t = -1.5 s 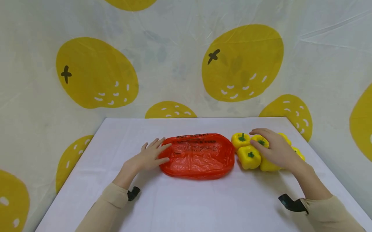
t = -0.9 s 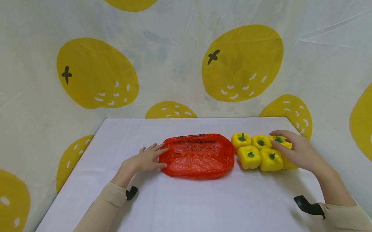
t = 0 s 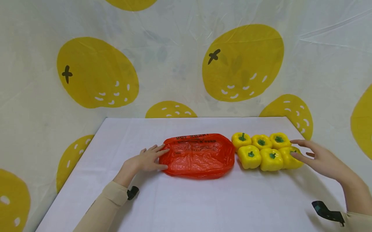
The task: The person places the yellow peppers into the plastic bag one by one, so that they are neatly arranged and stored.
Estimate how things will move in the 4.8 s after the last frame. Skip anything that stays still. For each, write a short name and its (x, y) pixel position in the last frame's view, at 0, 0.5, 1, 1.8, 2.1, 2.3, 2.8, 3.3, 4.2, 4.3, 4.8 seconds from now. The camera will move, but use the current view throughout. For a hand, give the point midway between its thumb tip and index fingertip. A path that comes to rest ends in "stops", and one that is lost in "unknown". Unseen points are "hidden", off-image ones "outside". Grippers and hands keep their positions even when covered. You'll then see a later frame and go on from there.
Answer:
yellow bell pepper: (291, 158) (291, 158) (292, 158) (294, 159) (296, 156) (298, 154) (296, 145) (285, 137) (241, 134) (238, 135) (223, 137)
right hand: (296, 149) (296, 152) (297, 156) (300, 157) (302, 154) (304, 152) (304, 144) (294, 135) (247, 133) (243, 134) (228, 136)

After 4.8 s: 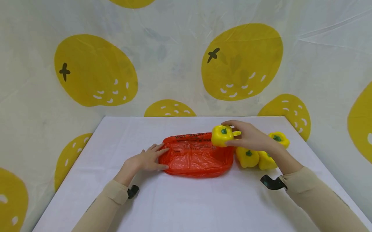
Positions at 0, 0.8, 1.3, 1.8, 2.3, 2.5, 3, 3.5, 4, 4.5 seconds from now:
yellow bell pepper: (222, 136) (204, 139) (193, 140) (185, 141) (179, 141) stops
right hand: (227, 135) (208, 138) (197, 140) (189, 140) (183, 139) (183, 139) (185, 140) (193, 148) (209, 149) (228, 140)

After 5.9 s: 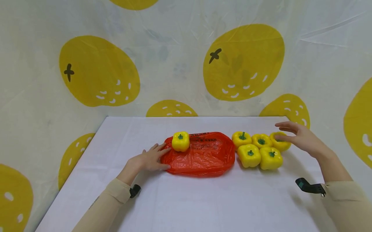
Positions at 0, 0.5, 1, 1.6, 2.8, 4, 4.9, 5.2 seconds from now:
yellow bell pepper: (281, 142) (281, 142) (281, 142) (280, 141) (286, 136) (259, 119) (229, 132) (222, 137)
right hand: (280, 131) (285, 134) (285, 139) (285, 139) (294, 133) (266, 118) (235, 131) (228, 137)

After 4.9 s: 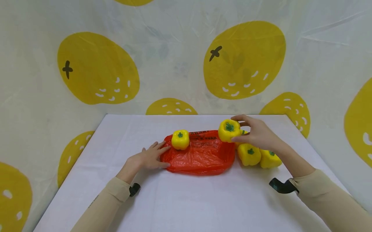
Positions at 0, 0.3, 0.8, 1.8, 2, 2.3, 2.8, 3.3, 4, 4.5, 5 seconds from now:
yellow bell pepper: (230, 131) (222, 136) (210, 145) (190, 153) (187, 154) (183, 155) (180, 155) stops
right hand: (235, 130) (228, 135) (214, 144) (195, 152) (192, 153) (188, 154) (186, 155) (185, 154) (191, 154) (203, 154) (222, 151)

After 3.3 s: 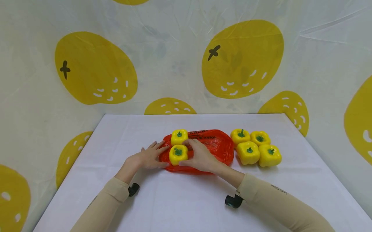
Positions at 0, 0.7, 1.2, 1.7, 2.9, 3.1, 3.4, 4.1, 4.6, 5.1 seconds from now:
yellow bell pepper: (270, 155) (270, 155) (270, 155) (270, 155) (270, 155) (270, 155) (270, 155) (271, 156) (273, 157) (277, 151)
right hand: (184, 154) (190, 154) (202, 153) (221, 150) (266, 141) (270, 144) (273, 148) (274, 154) (277, 154) (283, 148)

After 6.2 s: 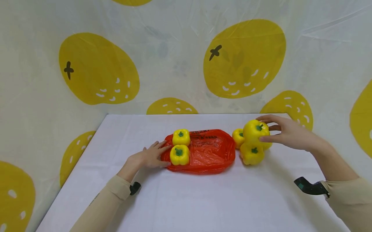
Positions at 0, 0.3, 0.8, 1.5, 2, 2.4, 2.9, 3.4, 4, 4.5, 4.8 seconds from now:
yellow bell pepper: (256, 132) (246, 130) (233, 132) (211, 135) (203, 139) (201, 139) stops
right hand: (263, 131) (253, 129) (238, 130) (216, 134) (207, 137) (204, 138) (202, 139) (204, 138) (221, 135) (245, 129) (257, 129)

